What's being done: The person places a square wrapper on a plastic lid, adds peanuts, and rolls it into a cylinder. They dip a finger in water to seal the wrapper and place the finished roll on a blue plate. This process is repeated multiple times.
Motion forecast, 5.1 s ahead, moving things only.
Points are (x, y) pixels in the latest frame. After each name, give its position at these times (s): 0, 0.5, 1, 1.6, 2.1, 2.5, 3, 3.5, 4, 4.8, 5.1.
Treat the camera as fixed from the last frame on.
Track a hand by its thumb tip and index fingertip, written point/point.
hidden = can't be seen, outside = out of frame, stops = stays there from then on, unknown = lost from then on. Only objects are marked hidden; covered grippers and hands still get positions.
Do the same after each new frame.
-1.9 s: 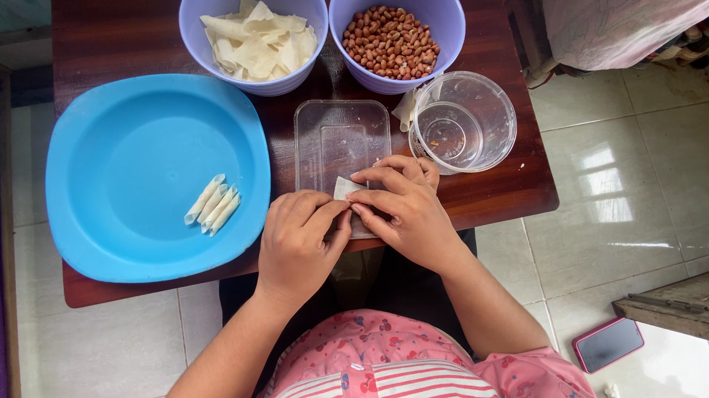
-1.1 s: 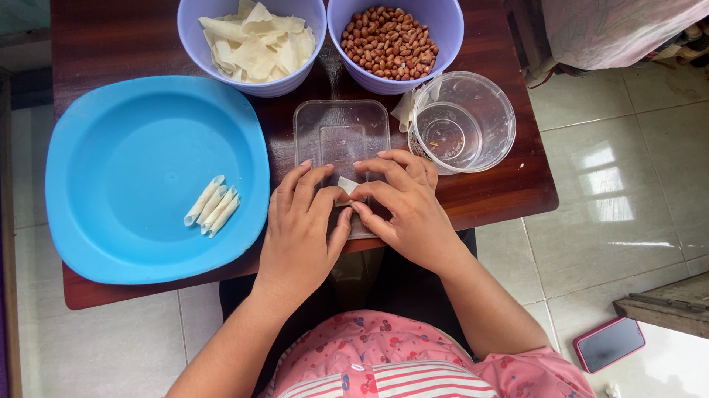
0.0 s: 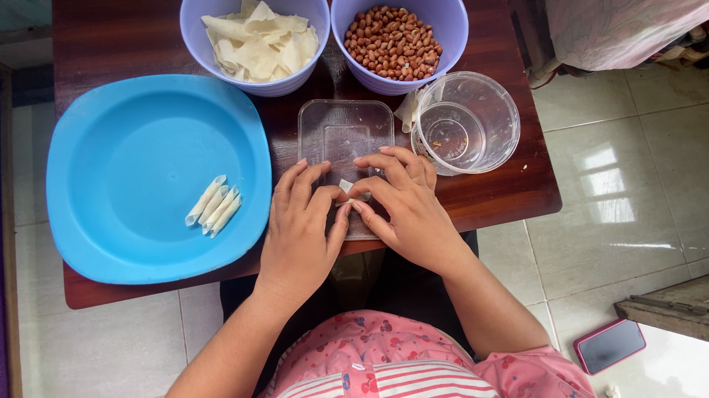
right hand: (354, 204)/(354, 197) (354, 205)/(355, 199) (352, 201)/(351, 196) (351, 204)/(350, 195) (351, 206)/(352, 197) (351, 207)/(354, 197) (352, 205)/(353, 194) (442, 154)/(456, 142) (436, 159)/(457, 152) (376, 193)/(346, 188) (373, 193)/(348, 192)

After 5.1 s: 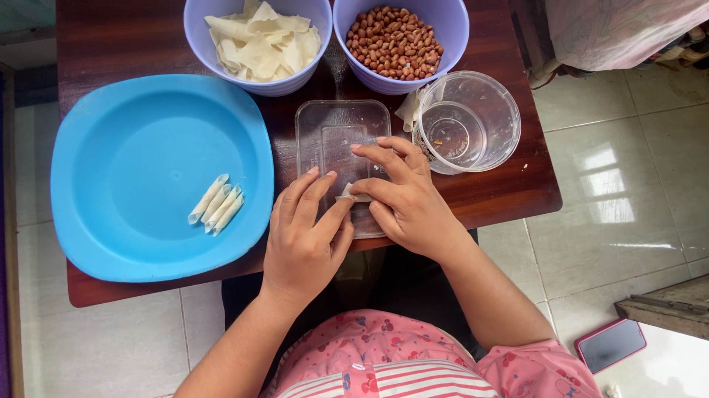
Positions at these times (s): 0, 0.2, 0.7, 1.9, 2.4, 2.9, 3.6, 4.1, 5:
right hand: (376, 193)/(351, 192) (376, 193)/(355, 193) (368, 197)/(352, 182) (353, 200)/(356, 192) (354, 196)/(353, 190) (354, 195)/(355, 191) (352, 199)/(351, 186) (355, 199)/(354, 191) (352, 211)/(352, 191)

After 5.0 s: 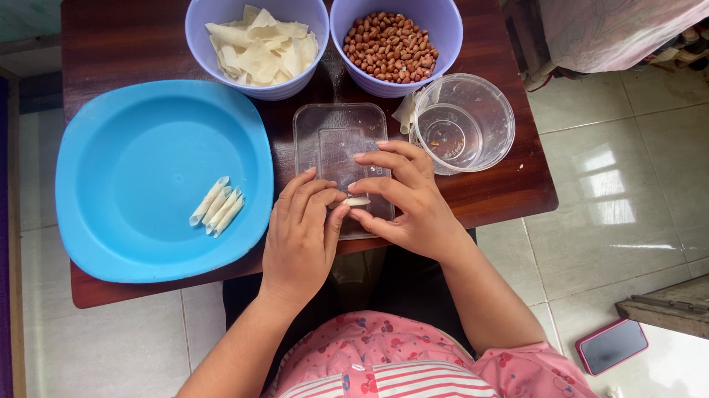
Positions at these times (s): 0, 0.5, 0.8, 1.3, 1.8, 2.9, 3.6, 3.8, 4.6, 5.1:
square white pastry wrapper: (356, 201) (346, 203) (349, 200) (341, 199) (222, 207) (225, 215) (231, 214) stops
square white pastry wrapper: hidden hidden hidden hidden hidden hidden hidden hidden (336, 166) (357, 169)
left hand: (347, 207)/(342, 198) (351, 208)/(344, 195) (352, 209)/(345, 193) (336, 209)/(334, 188) (215, 221)/(208, 200) (213, 232)/(210, 214) (219, 53)/(202, 38) (224, 33)/(218, 22) (335, 178)/(317, 136) (352, 180)/(346, 148)
right hand: (349, 210)/(350, 190) (351, 205)/(347, 200) (352, 203)/(349, 198) (338, 205)/(337, 196) (219, 215)/(227, 204) (226, 215)/(232, 210) (234, 40)/(239, 24) (223, 3)/(226, 17) (352, 185)/(341, 163) (361, 173)/(368, 152)

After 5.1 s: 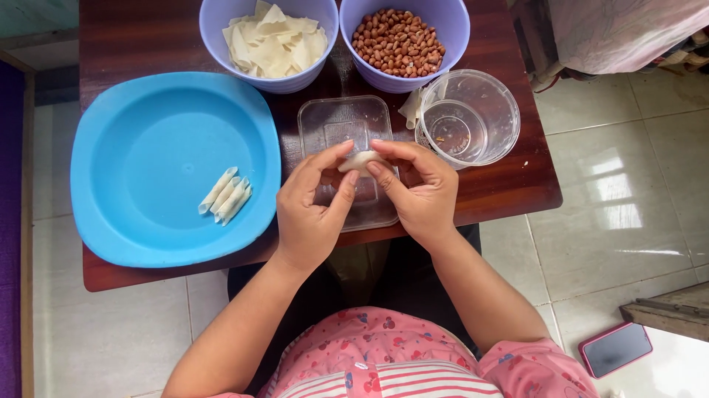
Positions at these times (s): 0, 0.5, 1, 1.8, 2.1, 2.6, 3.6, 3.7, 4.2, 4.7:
square white pastry wrapper: (361, 161) (361, 169) (363, 183) (351, 168) (349, 166) (359, 177) (367, 189) (368, 185) (374, 160) (366, 185)
left hand: (356, 172)/(351, 140) (357, 177)/(358, 161) (352, 180)/(360, 170) (349, 180)/(363, 186) (352, 185)/(361, 185) (353, 177)/(355, 167) (342, 184)/(361, 190) (342, 183)/(361, 188) (342, 179)/(345, 147) (352, 179)/(352, 154)
right hand: (365, 166)/(372, 145) (371, 168)/(377, 143) (356, 175)/(363, 145) (378, 158)/(369, 162) (382, 158)/(369, 158) (357, 179)/(349, 158) (368, 201)/(351, 166) (365, 194)/(352, 169) (375, 159)/(362, 149) (349, 218)/(350, 171)

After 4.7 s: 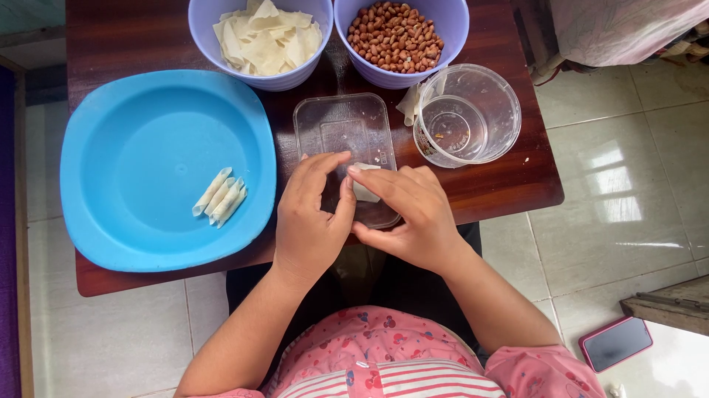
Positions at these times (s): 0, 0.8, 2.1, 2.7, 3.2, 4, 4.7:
square white pastry wrapper: (364, 184) (355, 173) (347, 180) stops
left hand: (351, 178)/(351, 152) (353, 189)/(360, 174) outside outside outside (354, 202)/(354, 194) (357, 197)/(353, 191)
right hand: (348, 217)/(349, 170) (365, 193)/(360, 180) outside outside (392, 24)/(392, 1) (365, 186)/(359, 183) (357, 197)/(352, 193)

